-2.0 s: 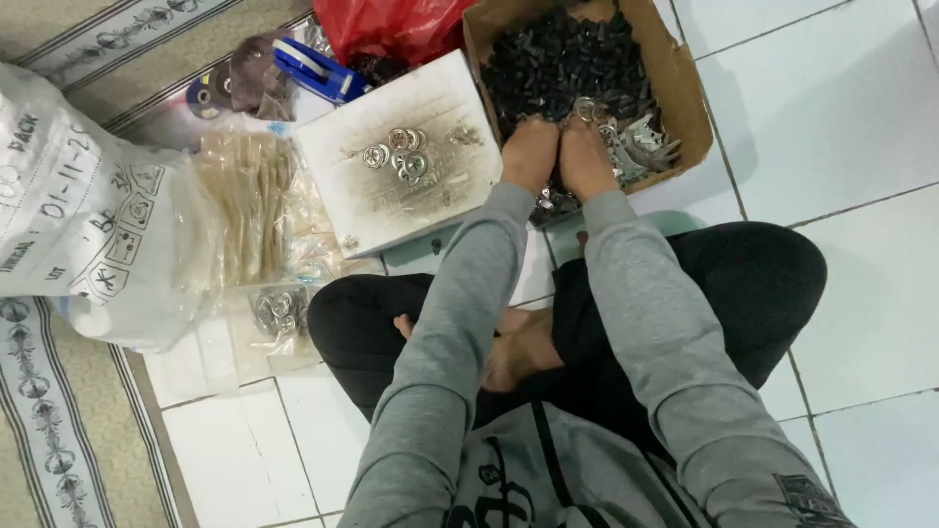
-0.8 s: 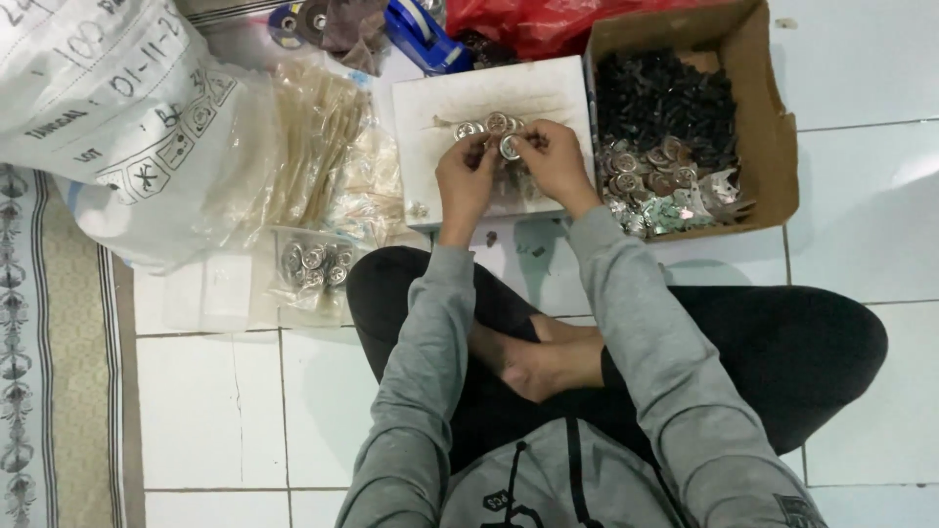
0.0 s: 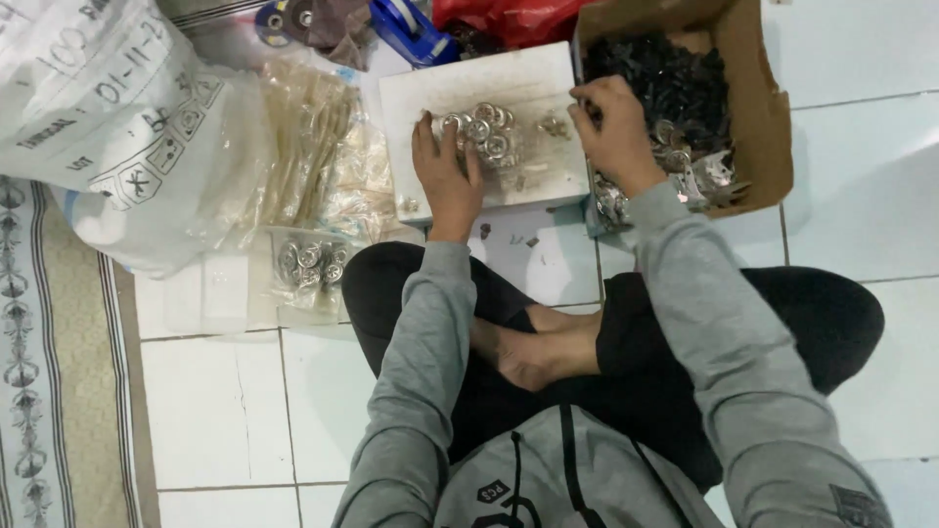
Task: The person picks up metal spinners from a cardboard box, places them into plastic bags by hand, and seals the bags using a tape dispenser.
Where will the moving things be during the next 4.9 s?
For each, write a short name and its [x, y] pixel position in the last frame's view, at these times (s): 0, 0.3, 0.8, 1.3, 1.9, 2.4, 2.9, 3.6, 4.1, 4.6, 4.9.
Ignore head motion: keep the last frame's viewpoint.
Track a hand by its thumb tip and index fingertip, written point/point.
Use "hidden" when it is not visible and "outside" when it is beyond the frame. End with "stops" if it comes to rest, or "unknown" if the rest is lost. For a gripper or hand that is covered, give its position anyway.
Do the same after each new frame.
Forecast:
round metal spinner: hidden hidden hidden hidden hidden hidden hidden [628, 104] [477, 126] [484, 132] [488, 135]
left hand: [465, 141]/[457, 123] [621, 170]/[621, 172] [633, 164]/[631, 168] [652, 169]/[651, 154] [511, 128]/[509, 114] [570, 121]/[573, 107] [634, 144]/[646, 142] [620, 108]/[627, 101] [469, 129]/[464, 121] [482, 143]/[473, 108] [469, 139]/[451, 105]
right hand: [572, 106]/[571, 90] [694, 164]/[691, 149] [675, 163]/[668, 166] [685, 157]/[682, 158] [544, 147]/[531, 117] [669, 117]/[670, 95] [679, 125]/[672, 134] [626, 119]/[635, 125] [479, 120]/[480, 111] [487, 151]/[479, 111] [487, 148]/[490, 102]

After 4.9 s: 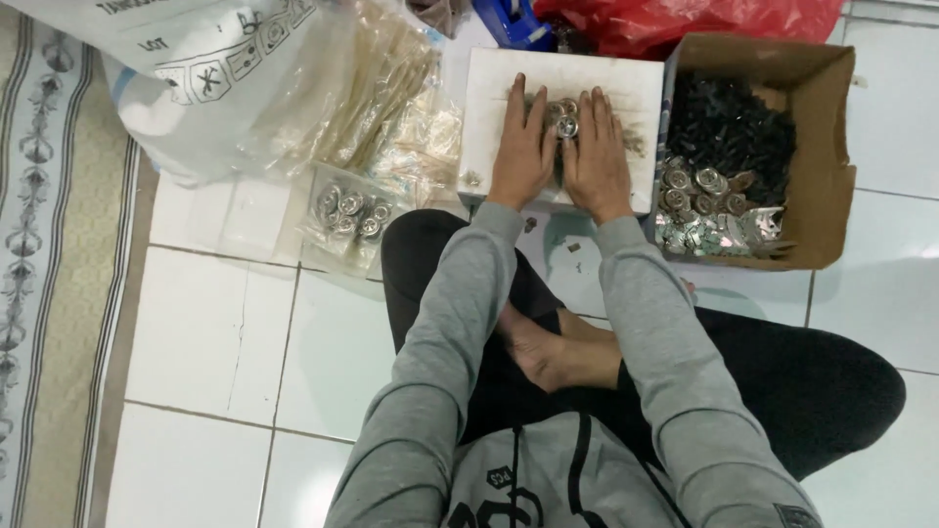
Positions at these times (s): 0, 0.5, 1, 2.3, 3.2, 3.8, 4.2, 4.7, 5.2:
clear plastic bag: hidden hidden hidden [475, 128] [495, 154] [488, 168] [488, 166] [485, 125] [511, 134]
left hand: [552, 125]/[545, 87] [291, 140]/[277, 108] [305, 143]/[280, 124] [454, 149]/[458, 145] [493, 198]/[492, 192] [479, 197]/[482, 199] [494, 212]/[482, 203] [478, 172]/[470, 158] [497, 174]/[495, 163]
right hand: [567, 138]/[583, 95] [556, 138]/[580, 97] [549, 143]/[575, 99] [498, 175]/[512, 137] [509, 190]/[517, 147] [508, 195]/[507, 186] [504, 218]/[506, 173] [516, 164]/[517, 139] [560, 124]/[600, 114]

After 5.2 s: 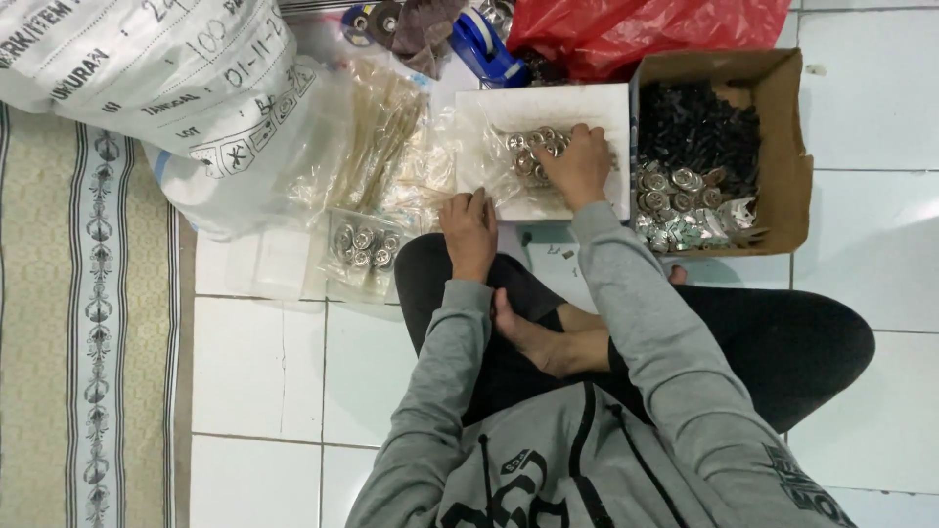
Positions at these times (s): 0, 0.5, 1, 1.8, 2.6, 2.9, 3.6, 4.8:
round metal spinner: [544, 155] [546, 159] [520, 195] [496, 179] [485, 171] [485, 168] [480, 185] [482, 157]
round metal spinner: hidden hidden [545, 158] [545, 158] [545, 158] [566, 159] [515, 177] [504, 179]
left hand: [487, 200]/[484, 191] [499, 192]/[498, 188] [504, 197]/[506, 189] [508, 206]/[514, 192] [508, 192]/[507, 183] [508, 187]/[507, 176] [515, 193]/[522, 181] [497, 191]/[497, 181]
right hand: [537, 150]/[572, 135] [560, 144]/[575, 141] [516, 192]/[526, 187] [519, 193]/[510, 189] [551, 170]/[554, 151] [577, 157]/[573, 168] [519, 185]/[512, 187] [520, 167]/[517, 144]

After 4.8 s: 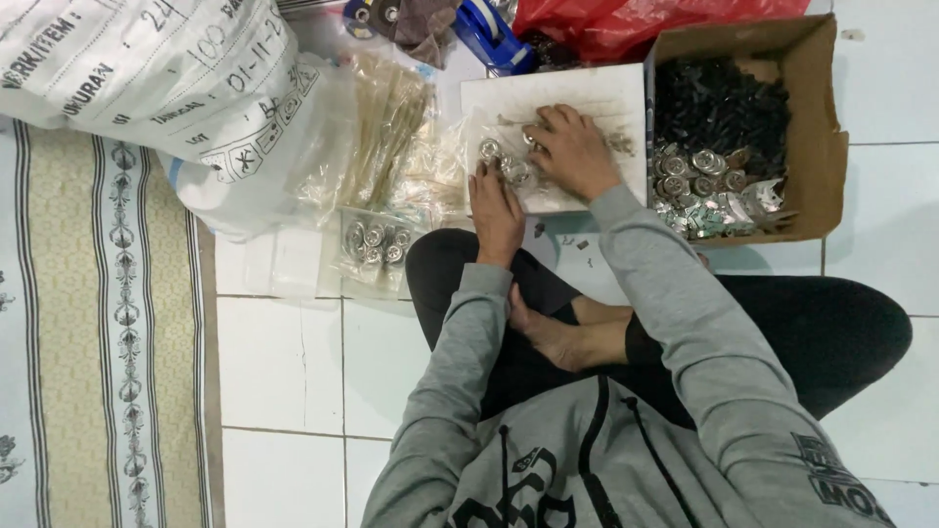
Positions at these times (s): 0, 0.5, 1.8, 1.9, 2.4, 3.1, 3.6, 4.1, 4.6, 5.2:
round metal spinner: hidden [564, 148] [532, 167] hidden hidden hidden hidden hidden hidden hidden
round metal spinner: [538, 136] [538, 136] [538, 136] [538, 136] [554, 129] [577, 139] [514, 164] hidden hidden hidden
left hand: [507, 183]/[506, 173] [514, 180]/[511, 173] [521, 180]/[520, 178] [518, 180]/[518, 177] [517, 180]/[517, 178] [516, 177]/[516, 173] [515, 183]/[518, 181] [527, 186]/[530, 183] [521, 185]/[522, 180] [517, 185]/[519, 181]
right hand: [531, 156]/[526, 133] [564, 145]/[577, 120] [538, 167]/[538, 161] [555, 153]/[563, 141] [544, 138]/[562, 117] [562, 143]/[574, 132] [525, 176]/[527, 160] [556, 165]/[580, 128] [561, 166]/[570, 140] [560, 166]/[567, 142]

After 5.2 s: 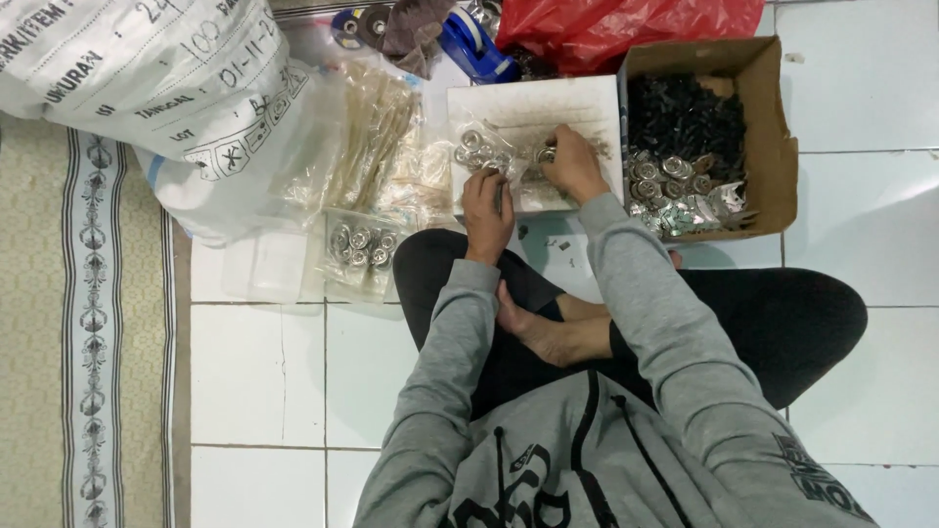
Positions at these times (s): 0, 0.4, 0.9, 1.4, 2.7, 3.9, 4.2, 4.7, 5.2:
clear plastic bag: [484, 151] [485, 151] [481, 149] [486, 146] [520, 132] [538, 156] [537, 155] [549, 151] [540, 140]
round metal spinner: [546, 154] [525, 178] [501, 165] hidden hidden hidden hidden hidden hidden
left hand: [504, 183]/[507, 179] [509, 186]/[511, 182] [503, 181]/[505, 177] [509, 181]/[514, 180] [508, 141]/[508, 130] [543, 161]/[526, 115] [522, 158]/[521, 101] [547, 164]/[543, 125] [566, 150]/[549, 121]
right hand: [544, 167]/[550, 145] [518, 179]/[524, 173] [510, 183]/[503, 167] [543, 157]/[555, 142] [543, 134]/[540, 124] [555, 202]/[557, 189] stops

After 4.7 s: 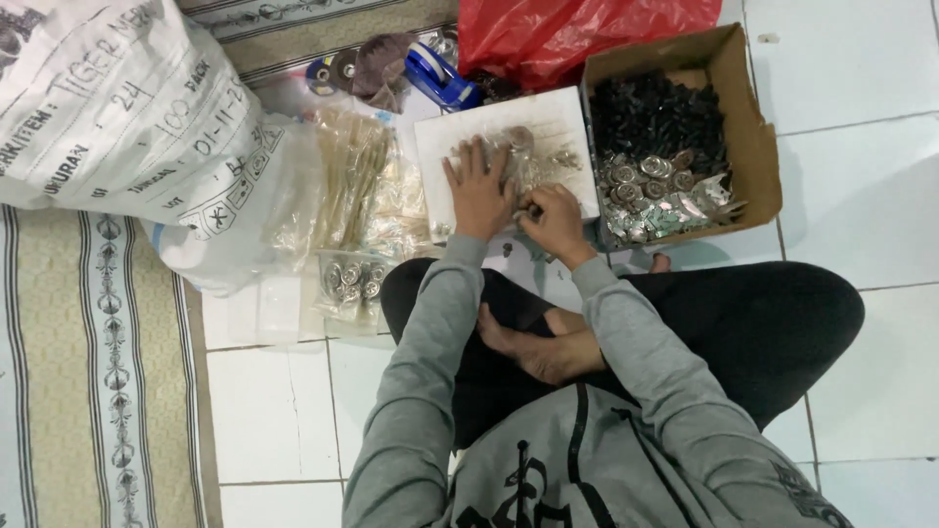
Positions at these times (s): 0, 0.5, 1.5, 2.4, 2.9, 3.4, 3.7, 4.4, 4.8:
clear plastic bag: [514, 169] [504, 160] [495, 161] [499, 170] [501, 167] stops
left hand: [515, 181]/[504, 144] [530, 165]/[512, 139] [503, 216]/[509, 211] [504, 242]/[506, 228] [499, 216]/[501, 216] [496, 200]/[496, 188] [492, 199]/[492, 198] [486, 193]/[487, 201] [525, 219]/[514, 193]
right hand: [523, 215]/[522, 206] [528, 210]/[526, 204] [529, 206]/[518, 202] [544, 232]/[533, 227] [534, 206]/[532, 196] [532, 208]/[529, 208] [526, 185]/[528, 187] [519, 179]/[530, 179] [516, 177]/[532, 175]

